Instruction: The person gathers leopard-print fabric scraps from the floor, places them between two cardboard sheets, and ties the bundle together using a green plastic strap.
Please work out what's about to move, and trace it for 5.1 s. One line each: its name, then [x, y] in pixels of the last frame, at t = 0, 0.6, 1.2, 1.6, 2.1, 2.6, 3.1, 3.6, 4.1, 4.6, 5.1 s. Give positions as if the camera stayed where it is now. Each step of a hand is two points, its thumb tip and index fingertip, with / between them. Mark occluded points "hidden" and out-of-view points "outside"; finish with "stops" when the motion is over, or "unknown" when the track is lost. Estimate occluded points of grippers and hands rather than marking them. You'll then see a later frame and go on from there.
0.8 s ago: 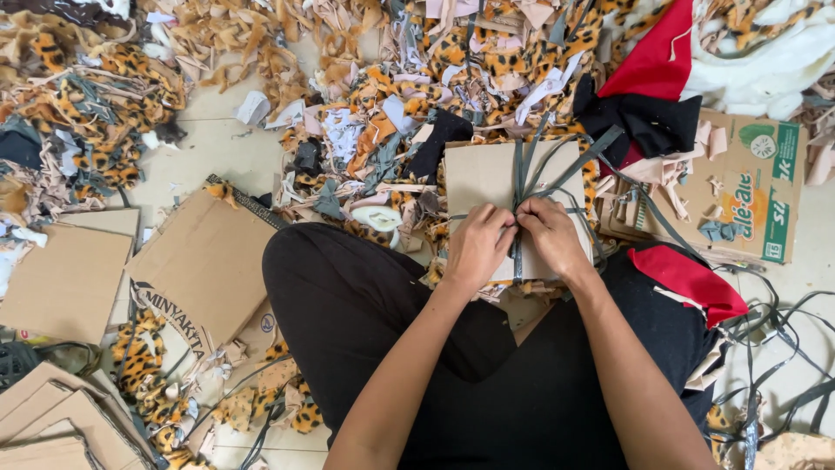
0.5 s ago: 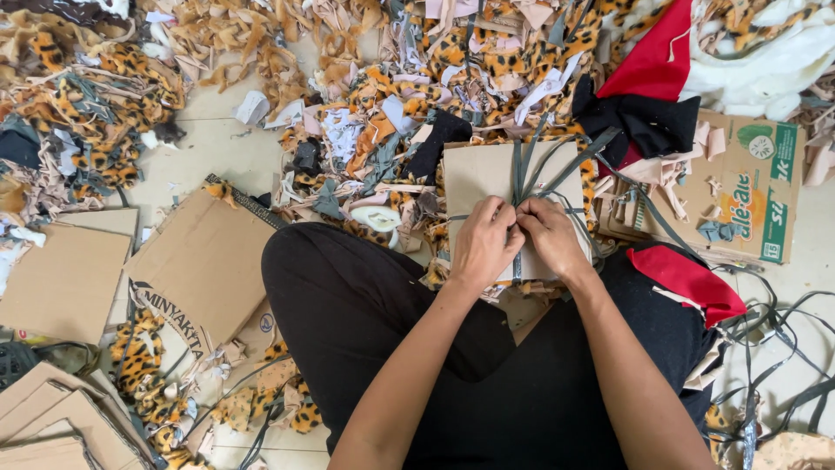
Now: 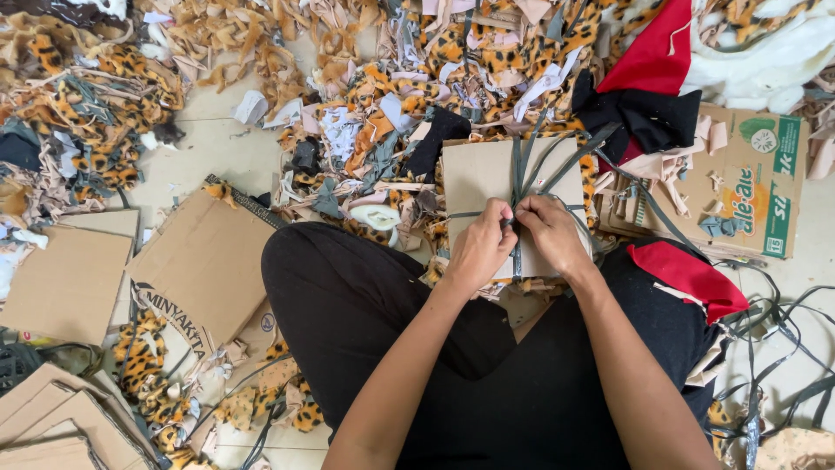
cardboard and fabric scrap bundle tied with green strap: [514, 209] [510, 210] [515, 210] [513, 208] [514, 209] [516, 203] [508, 211] [519, 196] [538, 187] [534, 209] outside
left hand: [506, 230]/[504, 218] [499, 218]/[491, 231] [487, 216]/[470, 229] [483, 227]/[471, 216] [495, 225]/[496, 216] [464, 201]/[440, 193] [441, 188]/[416, 194] [422, 192]/[410, 180] [410, 163]/[421, 150] [473, 234]/[444, 213] outside
right hand: [517, 209]/[515, 218] [508, 219]/[514, 212] [563, 204]/[577, 208] [564, 189]/[579, 172] [549, 201]/[561, 170] [564, 203]/[597, 198] [554, 217]/[577, 202] [566, 207]/[580, 194] [578, 197]/[572, 200] [596, 222]/[613, 210] outside

